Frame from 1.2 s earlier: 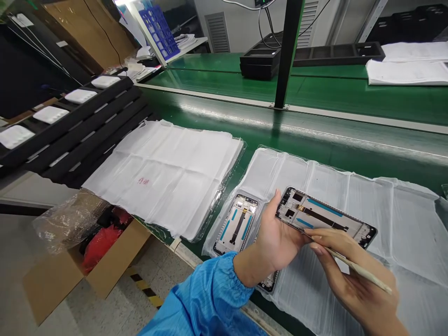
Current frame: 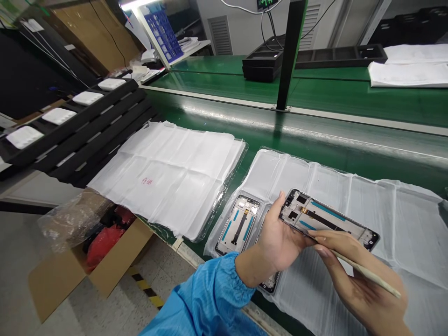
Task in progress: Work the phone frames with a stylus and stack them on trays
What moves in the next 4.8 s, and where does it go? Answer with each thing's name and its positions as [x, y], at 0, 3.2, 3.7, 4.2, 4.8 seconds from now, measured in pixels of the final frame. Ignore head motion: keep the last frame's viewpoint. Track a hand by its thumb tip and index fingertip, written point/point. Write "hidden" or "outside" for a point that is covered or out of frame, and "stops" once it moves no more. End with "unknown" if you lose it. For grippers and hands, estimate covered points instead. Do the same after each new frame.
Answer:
cream-handled stylus: [358, 268] hidden hidden [297, 215] [307, 221]
phone frame with blue strips: [269, 261] hidden hidden [256, 254] [259, 252]

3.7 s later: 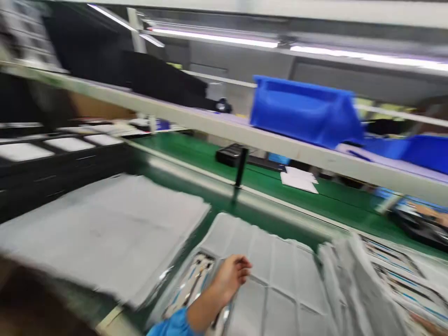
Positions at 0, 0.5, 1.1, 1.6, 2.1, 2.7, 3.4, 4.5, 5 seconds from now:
cream-handled stylus: hidden [240, 270] [246, 272] [279, 269] [281, 271] [251, 286] [279, 280] [270, 297] [268, 274]
phone frame with blue strips: hidden [214, 307] [216, 301] [252, 268] [253, 274] [239, 269] [260, 275] [236, 306] [229, 314]
left hand: [240, 258]/[244, 263] [206, 233]/[208, 235] [220, 240]/[221, 242] unknown

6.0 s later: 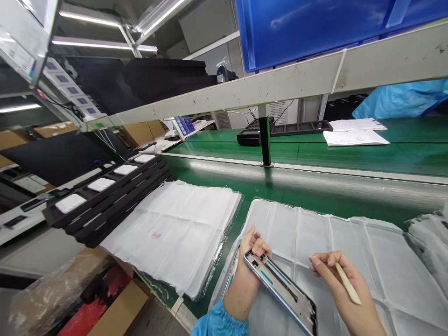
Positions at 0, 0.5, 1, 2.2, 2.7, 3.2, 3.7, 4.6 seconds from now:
cream-handled stylus: [346, 282] [340, 282] [374, 281] [395, 293] [410, 298] [416, 297] [420, 313] [343, 312]
phone frame with blue strips: [281, 291] [288, 269] [312, 272] [328, 289] [329, 281] [310, 260] [318, 264] [297, 261]
left hand: [251, 227]/[256, 237] [248, 226]/[254, 237] [261, 233]/[287, 252] [278, 258]/[294, 252] [282, 252]/[289, 251] [268, 235]/[282, 248] [279, 237]/[285, 248] [294, 246]/[295, 257]
right hand: [312, 261]/[328, 268] [314, 255]/[327, 269] [343, 250]/[357, 262] [349, 257]/[362, 266] [357, 252]/[370, 264] [372, 255]/[386, 270] [357, 265]/[383, 283] [322, 273]/[328, 293]

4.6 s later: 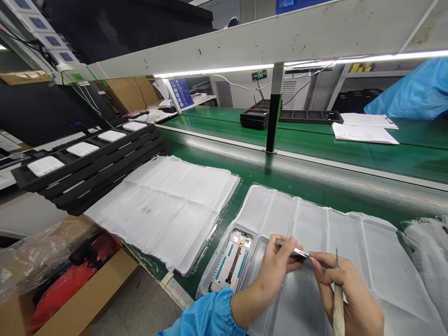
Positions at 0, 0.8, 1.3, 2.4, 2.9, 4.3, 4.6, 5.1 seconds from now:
cream-handled stylus: [338, 303] [334, 307] [333, 306] [348, 307] [353, 306] [374, 305] [355, 311] [329, 287]
phone frame with blue strips: [294, 250] [298, 253] [297, 253] [303, 256] [303, 255] [299, 243] [304, 246] [308, 251]
left hand: [293, 236]/[289, 245] [297, 238]/[291, 246] [298, 239]/[291, 247] [295, 239]/[287, 235] [297, 244]/[283, 227] [257, 218]/[293, 222] [265, 222]/[302, 230] [267, 223]/[304, 234]
right hand: [320, 265]/[323, 284] [314, 266]/[319, 285] [314, 268]/[316, 285] [315, 268]/[329, 284] [316, 267]/[332, 284] [343, 275]/[332, 245] [320, 272]/[308, 258] [301, 266]/[296, 266]

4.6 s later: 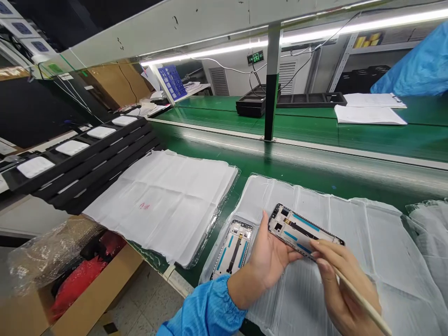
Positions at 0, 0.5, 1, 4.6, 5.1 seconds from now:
cream-handled stylus: [358, 299] [331, 274] [324, 274] hidden outside
right hand: [322, 261]/[310, 246] [302, 254]/[297, 255] [300, 256]/[295, 258] unknown

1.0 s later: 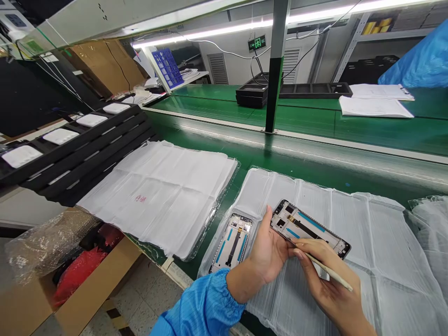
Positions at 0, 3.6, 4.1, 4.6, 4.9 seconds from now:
cream-handled stylus: [326, 269] hidden outside [331, 252] [246, 226]

